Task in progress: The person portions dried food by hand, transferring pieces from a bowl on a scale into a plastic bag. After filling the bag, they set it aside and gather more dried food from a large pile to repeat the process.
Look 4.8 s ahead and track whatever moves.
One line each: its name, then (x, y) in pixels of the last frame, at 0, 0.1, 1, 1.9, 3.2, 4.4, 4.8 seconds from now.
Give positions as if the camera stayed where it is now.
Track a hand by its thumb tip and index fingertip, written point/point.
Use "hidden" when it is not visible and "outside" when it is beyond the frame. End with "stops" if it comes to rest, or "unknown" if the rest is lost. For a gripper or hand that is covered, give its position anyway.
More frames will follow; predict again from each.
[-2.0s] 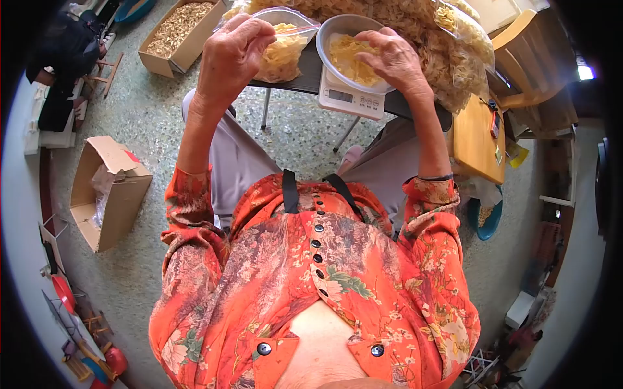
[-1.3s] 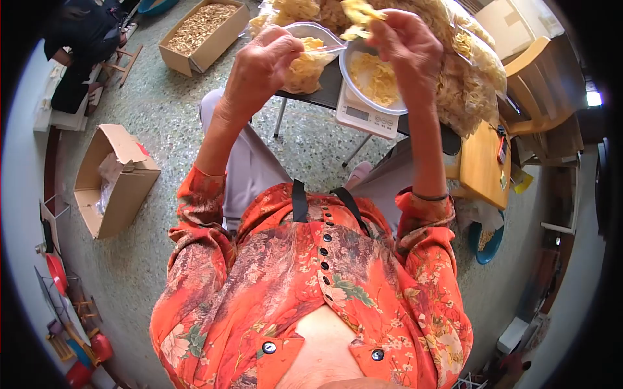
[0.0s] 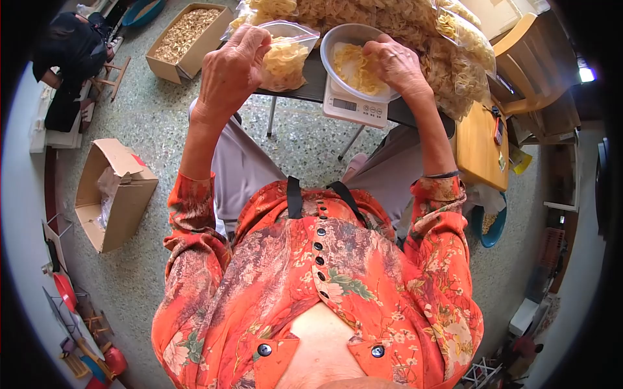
clear zip bag of dried food: (285, 56) (286, 57) (284, 58) (280, 54) (274, 62) (286, 51) (283, 53)
yellow dried food piece: hidden hidden hidden hidden hidden (375, 30) (281, 29)
right hand: (375, 61)/(368, 53) (370, 61)/(367, 54) (319, 24)/(321, 19) (371, 60)/(373, 56) (274, 40)/(273, 38) (384, 43)/(385, 38) (297, 27)/(291, 15)

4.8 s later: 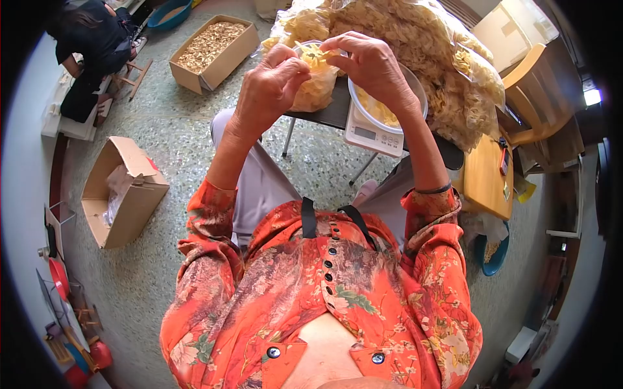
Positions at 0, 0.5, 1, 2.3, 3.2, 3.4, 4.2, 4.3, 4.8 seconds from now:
left hand: (308, 76)/(305, 68) (307, 79)/(305, 70) (308, 70)/(309, 63) (296, 72)/(298, 66) (298, 72)/(302, 67) (298, 72)/(298, 67) (303, 75)/(303, 71) stops
right hand: (329, 57)/(324, 44) (328, 66)/(325, 62) (385, 81)/(382, 76) (392, 81)/(391, 73) (338, 74)/(325, 67) (380, 65)/(373, 58) (381, 84)/(382, 79) (392, 82)/(392, 77) (330, 55)/(331, 43)

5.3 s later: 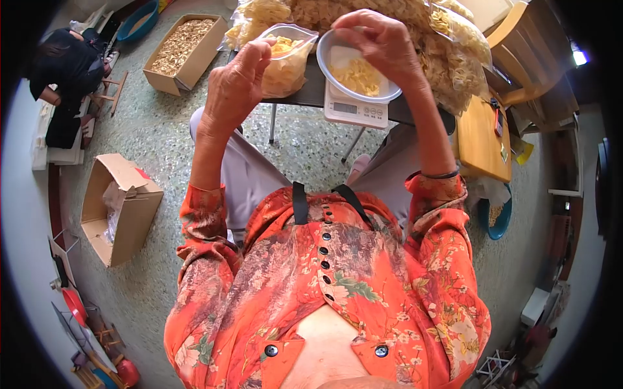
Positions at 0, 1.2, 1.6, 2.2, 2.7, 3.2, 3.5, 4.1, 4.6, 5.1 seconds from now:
yellow dried food piece: hidden hidden hidden hidden hidden hidden (358, 38) (323, 1) hidden hidden
left hand: (261, 62)/(263, 53) (272, 60)/(271, 54) (268, 60)/(270, 52) (265, 57)/(262, 52) (265, 59)/(258, 53) (272, 57)/(270, 53) (271, 58)/(269, 55) (269, 58)/(269, 52) (265, 60)/(265, 54) (257, 54)/(256, 50)
right hand: (337, 33)/(335, 25) (379, 49)/(378, 45) (377, 40)/(378, 36) (274, 43)/(273, 38) (347, 33)/(347, 27) (342, 64)/(347, 58) (365, 45)/(367, 43) outside (310, 41)/(298, 39) (362, 28)/(357, 22)

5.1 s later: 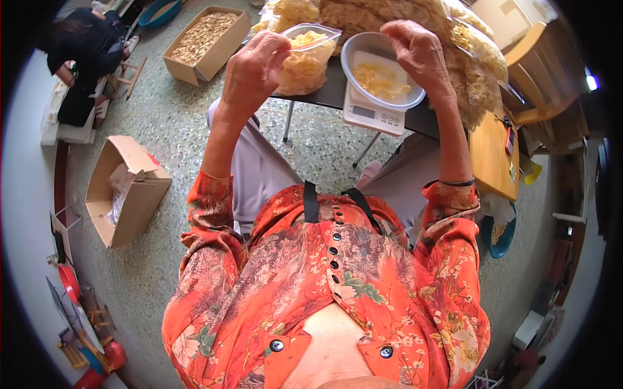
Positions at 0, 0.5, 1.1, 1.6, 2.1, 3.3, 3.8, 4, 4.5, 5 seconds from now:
yellow dried food piece: hidden hidden hidden hidden hidden hidden (383, 68) (392, 57) (304, 40) hidden
left hand: (284, 50)/(284, 45) (295, 57)/(289, 51) (293, 50)/(288, 43) (288, 49)/(291, 43) (281, 50)/(283, 50) (295, 54)/(292, 50) (294, 53)/(292, 49) (289, 52)/(292, 49) stops
right hand: (388, 35)/(383, 29) (392, 74)/(390, 62) (382, 69)/(387, 65) (364, 9)/(367, 2) (353, 26)/(342, 21) (382, 74)/(376, 65) (388, 70)/(387, 62) (403, 59)/(404, 50) (314, 37)/(315, 30) (374, 61)/(370, 53)

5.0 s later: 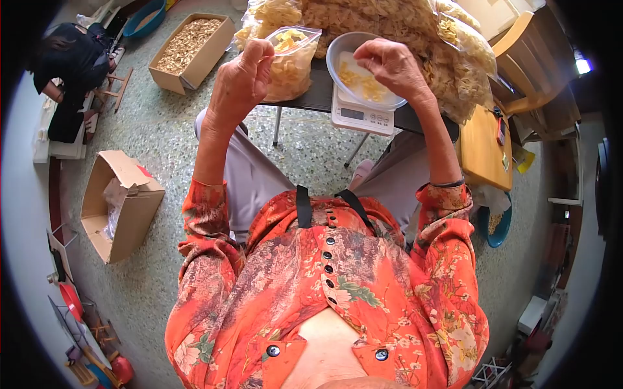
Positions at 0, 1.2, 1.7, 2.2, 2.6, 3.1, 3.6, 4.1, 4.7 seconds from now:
clump of yellow dried food: hidden (314, 17) (282, 43) hidden hidden hidden hidden hidden hidden
left hand: (269, 58)/(266, 53) (287, 64)/(289, 59) (277, 62)/(276, 58) (274, 61)/(270, 53) (284, 53)/(279, 50) (298, 69)/(294, 49) (282, 59)/(279, 51) (283, 59)/(283, 51) (282, 61)/(284, 53)
right hand: (359, 61)/(355, 53) (331, 15)/(323, 10) (295, 39)/(287, 36) (304, 53)/(306, 43) (309, 54)/(307, 44) (302, 51)/(288, 38) (326, 39)/(318, 35) (386, 74)/(385, 71) (378, 68)/(378, 66)

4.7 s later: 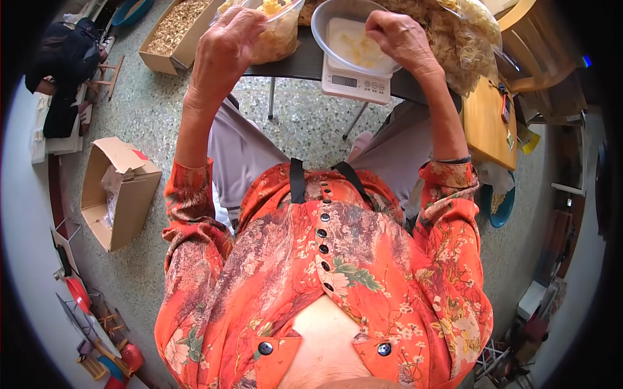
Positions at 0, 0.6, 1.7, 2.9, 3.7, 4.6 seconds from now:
right hand: (372, 32)/(372, 30) outside (365, 39)/(363, 31) (300, 2)/(272, 1) (353, 49)/(345, 33) outside

